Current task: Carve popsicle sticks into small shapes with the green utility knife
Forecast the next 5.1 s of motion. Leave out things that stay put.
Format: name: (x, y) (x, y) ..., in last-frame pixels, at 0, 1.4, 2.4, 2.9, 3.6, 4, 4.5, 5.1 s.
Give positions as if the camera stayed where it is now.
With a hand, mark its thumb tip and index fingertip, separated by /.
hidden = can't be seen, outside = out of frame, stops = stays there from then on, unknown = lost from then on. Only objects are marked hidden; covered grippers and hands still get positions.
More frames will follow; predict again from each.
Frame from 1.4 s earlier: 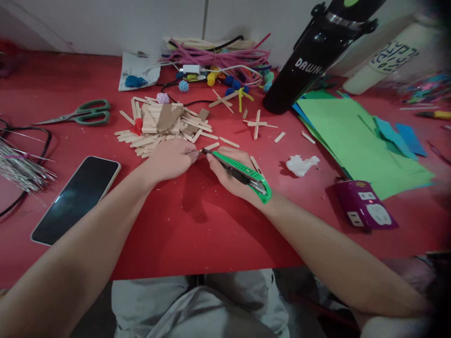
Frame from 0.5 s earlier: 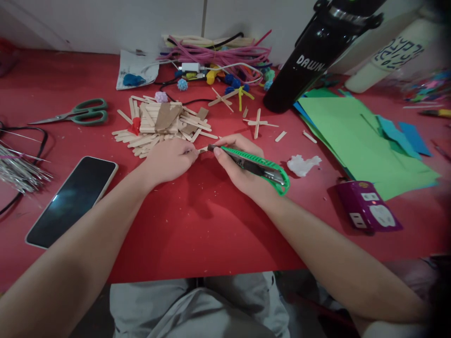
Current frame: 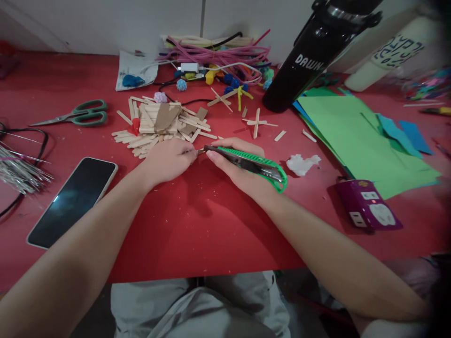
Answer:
green utility knife: (249, 163) (268, 145) (254, 158) (251, 160) (247, 167) (249, 168) (248, 170) (251, 166)
right hand: (209, 152)/(212, 151) (234, 142)/(243, 145) (234, 148)/(228, 150) (231, 153)/(227, 153) (229, 162)/(223, 160) (231, 161)/(226, 161) (231, 161)/(225, 165) (235, 157)/(230, 159)

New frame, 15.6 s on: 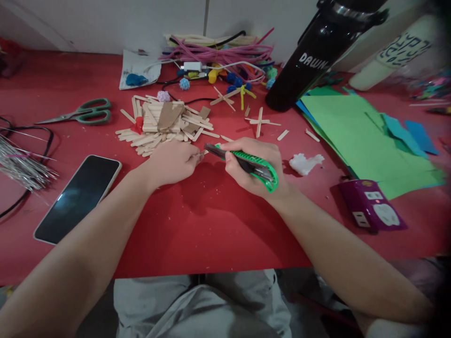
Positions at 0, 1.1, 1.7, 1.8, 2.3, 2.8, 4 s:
wooden popsicle stick: (206, 151) (207, 151) (207, 151) (207, 151) (207, 139) (208, 138) (206, 144)
left hand: (196, 158)/(190, 168) (196, 157)/(189, 168) (196, 158)/(190, 169) (197, 157)/(190, 168) (201, 140)/(194, 161) (199, 142)/(189, 153) (197, 147)/(190, 158)
right hand: (227, 158)/(223, 157) (226, 160)/(221, 158) (224, 161)/(220, 159) (225, 159)/(219, 158) (228, 156)/(221, 150) (227, 156)/(220, 146) (231, 158)/(227, 155)

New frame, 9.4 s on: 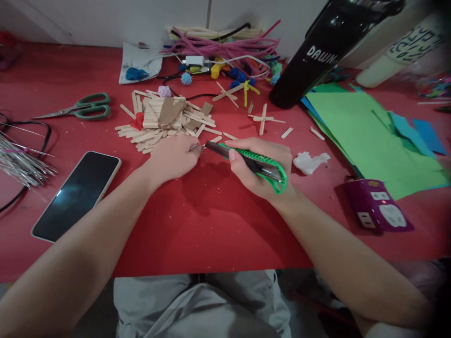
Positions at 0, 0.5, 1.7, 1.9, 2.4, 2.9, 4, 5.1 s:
green utility knife: (251, 162) (251, 163) (248, 168) (254, 172) (249, 164) (250, 165) (252, 163) (252, 171)
right hand: (231, 156)/(225, 151) (231, 157)/(226, 153) (229, 162)/(227, 161) (232, 161)/(227, 164) (232, 156)/(226, 154) (234, 158)/(229, 160) (234, 155)/(227, 155) (231, 159)/(226, 164)

